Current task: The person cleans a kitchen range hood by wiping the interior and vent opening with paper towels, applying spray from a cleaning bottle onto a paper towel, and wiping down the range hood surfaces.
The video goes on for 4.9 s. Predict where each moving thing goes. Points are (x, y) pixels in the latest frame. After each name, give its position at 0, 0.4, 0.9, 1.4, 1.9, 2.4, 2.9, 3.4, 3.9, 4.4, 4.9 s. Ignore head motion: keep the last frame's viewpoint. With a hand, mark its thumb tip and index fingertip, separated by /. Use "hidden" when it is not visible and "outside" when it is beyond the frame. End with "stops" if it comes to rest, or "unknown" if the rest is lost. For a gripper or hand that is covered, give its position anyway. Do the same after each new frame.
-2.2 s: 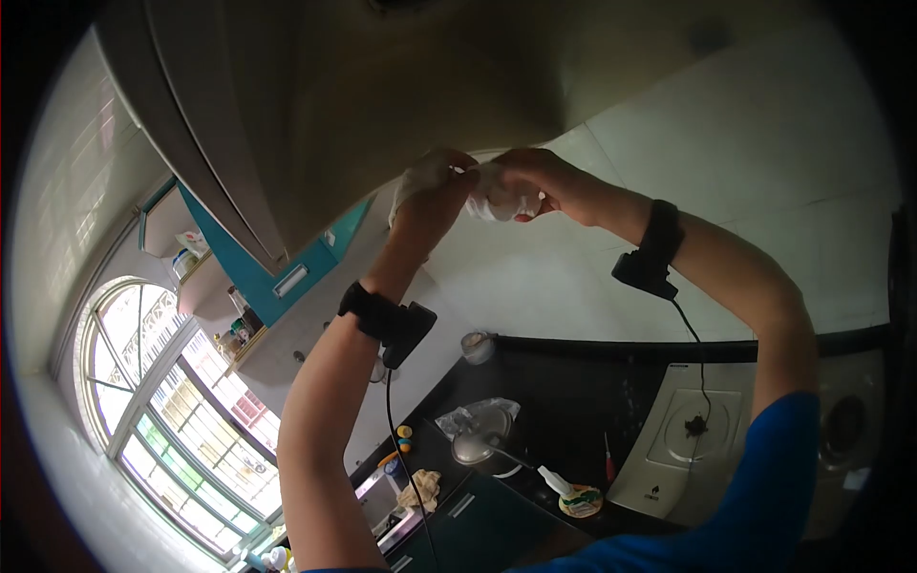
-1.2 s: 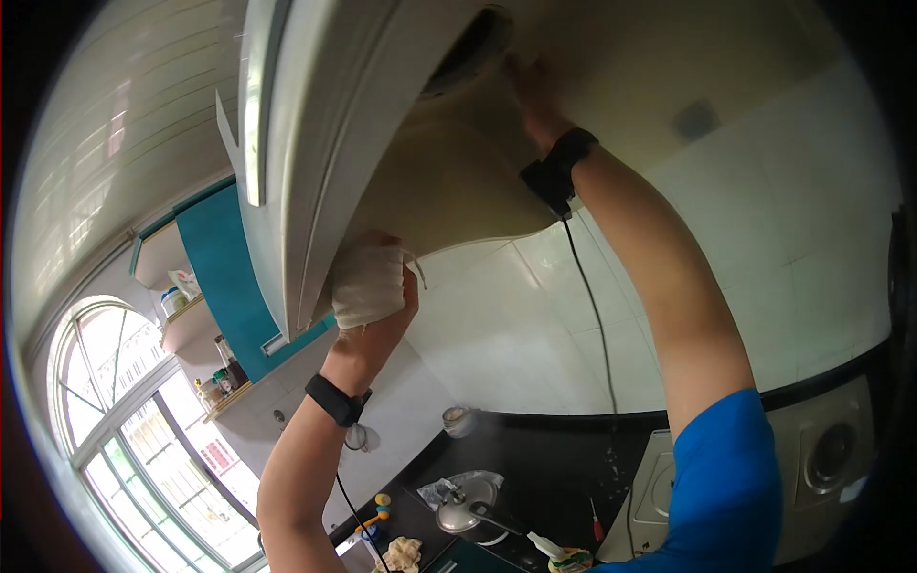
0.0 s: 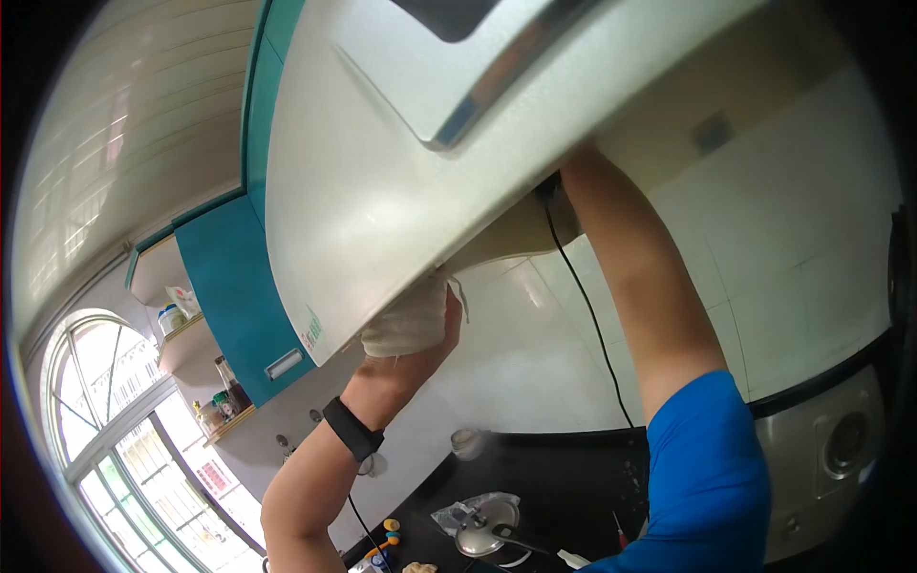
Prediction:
crumpled white paper towel: hidden hidden hidden hidden hidden (599, 180) (580, 264) (589, 282) (574, 115) (540, 22) (498, 35)
left hand: (437, 286)/(442, 272) (445, 288)/(448, 271) (445, 284)/(446, 264) (438, 286)/(435, 266) (442, 283)/(449, 265) (441, 280)/(447, 270) (543, 271)/(534, 263) (553, 254)/(546, 252) (482, 278)/(490, 265) (440, 282)/(447, 264) (438, 278)/(444, 261)
right hand: (511, 50)/(526, 51) (474, 68)/(488, 65) (532, 45)/(545, 48) (539, 29)/(553, 25) (483, 56)/(498, 40) (599, 188)/(596, 158) (575, 240)/(560, 235) (585, 266)/(564, 283) (568, 113)/(563, 112) (540, 28)/(543, 12) (523, 39)/(509, 22)

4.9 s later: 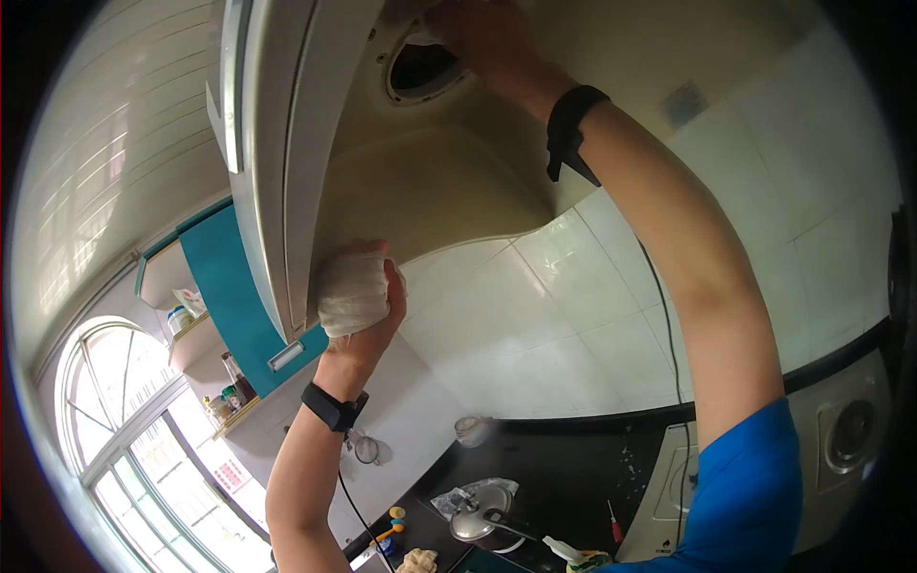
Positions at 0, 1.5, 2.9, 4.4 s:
crumpled white paper towel: (426, 33) (507, 108) (476, 93) (490, 180)
right hand: (449, 33)/(434, 19) (497, 94)/(494, 91) (463, 76)/(476, 76) (482, 157)/(461, 156)

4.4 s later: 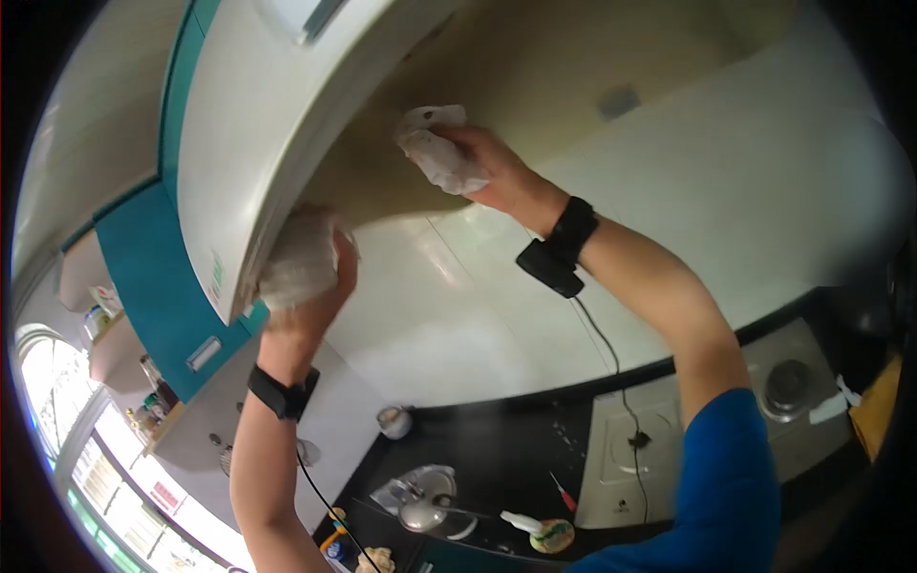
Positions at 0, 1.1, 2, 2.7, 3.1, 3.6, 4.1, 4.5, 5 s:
crumpled white paper towel: (440, 149) (777, 296) (730, 136) (718, 136) (715, 138) (718, 141) (727, 139) (727, 139) (740, 66)
left hand: (331, 227)/(332, 212) (751, 253)/(752, 251) (675, 133)/(692, 110) (657, 132)/(668, 106) (656, 134)/(667, 113) (664, 131)/(676, 118) (672, 130)/(685, 115) (681, 127)/(690, 117) (708, 53)/(702, 45)
right hand: (436, 126)/(412, 124) (767, 267)/(750, 263) (736, 106)/(741, 104) (823, 279)/(743, 269) (791, 284)/(722, 272) (784, 273)/(715, 279) (850, 272)/(809, 229) (830, 319)/(783, 310) (765, 129)/(759, 95)

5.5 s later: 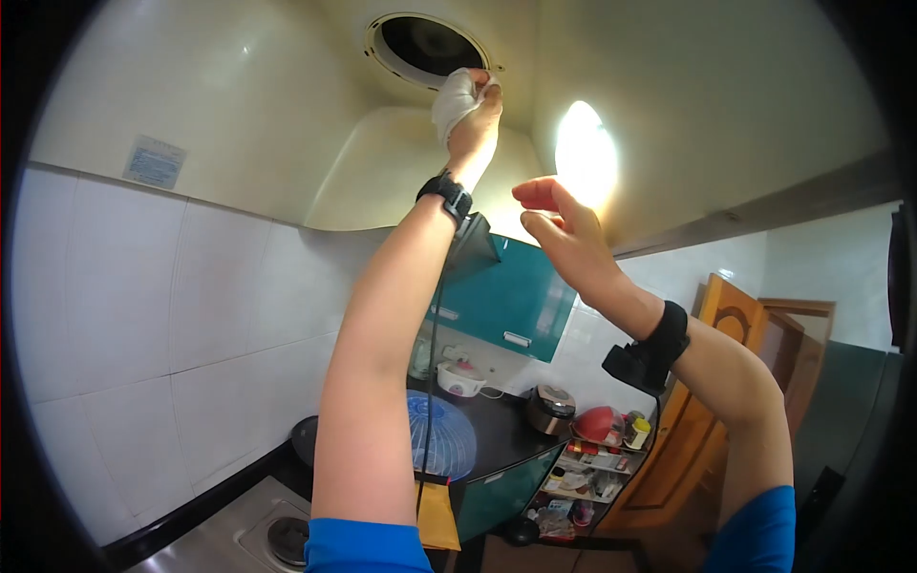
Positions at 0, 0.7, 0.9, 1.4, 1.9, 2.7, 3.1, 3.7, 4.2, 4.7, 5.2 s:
crumpled white paper towel: (480, 86) (437, 100) (427, 91) (382, 132) (367, 98) (418, 141) (441, 131) (462, 152) (367, 173) (302, 228) hidden
left hand: (495, 87)/(486, 80) (492, 88)/(482, 82) (486, 93)/(482, 86) (428, 115)/(426, 107) (433, 94)/(434, 83) (474, 102)/(471, 100) (501, 89)/(496, 86) (512, 127)/(512, 141) (462, 150)/(456, 138) (324, 205)/(322, 188) (166, 30)/outside
right hand: (529, 216)/(521, 194) (536, 232)/(522, 226) (535, 237)/(520, 235) (533, 242)/(521, 242) (532, 240)/(519, 240) (535, 238)/(522, 239) (534, 241)/(521, 240) (535, 252)/(522, 253) (542, 257)/(533, 260) (529, 241)/(519, 237) (494, 242)/(485, 234)

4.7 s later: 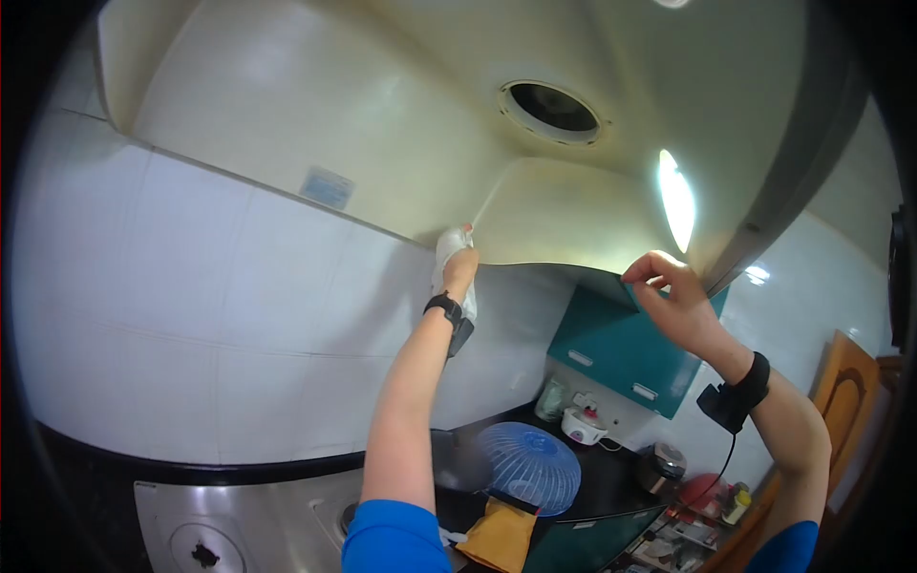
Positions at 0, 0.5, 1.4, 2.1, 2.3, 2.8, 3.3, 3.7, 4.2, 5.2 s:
crumpled white paper towel: (450, 261) (206, 119) (252, 200) (421, 479) (431, 467) (447, 492) (458, 510) (510, 500) (490, 539) (497, 542)
left hand: (471, 242)/(470, 228) (312, 87)/(301, 46) (302, 216)/(302, 174) (465, 358)/(456, 350) (500, 396)/(490, 387) (464, 499)/(426, 447) (435, 494)/(426, 465) (473, 502)/(467, 490) (494, 488)/(498, 487) (502, 533)/(482, 525)
right hand: (640, 287)/(633, 284) (613, 287)/(606, 279) (455, 338)/(445, 331) (404, 445)/(391, 398) (426, 429)/(398, 427) (488, 429)/(444, 436) (507, 451)/(487, 455) (520, 445)/(498, 446) (523, 512)/(493, 494) (524, 490)/(510, 470)

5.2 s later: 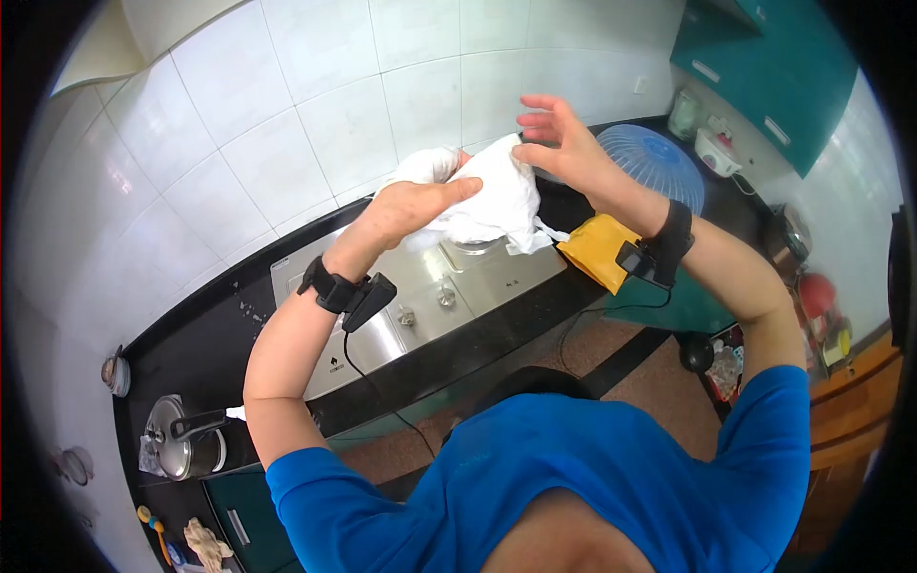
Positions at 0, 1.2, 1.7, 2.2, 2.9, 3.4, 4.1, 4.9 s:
crumpled white paper towel: (493, 201) (485, 175) (472, 121) (328, 125) hidden hidden hidden hidden
left hand: (482, 183)/(478, 179) (491, 154)/(485, 144) (457, 131)/(455, 125) (307, 124)/(329, 111) unknown
right hand: (519, 139)/(520, 123) (505, 150)/(497, 146) (486, 119)/(486, 116) (547, 167)/(545, 174) (765, 180)/(755, 182) (657, 56)/(655, 74) (567, 53)/(566, 70) (543, 47)/(539, 63)

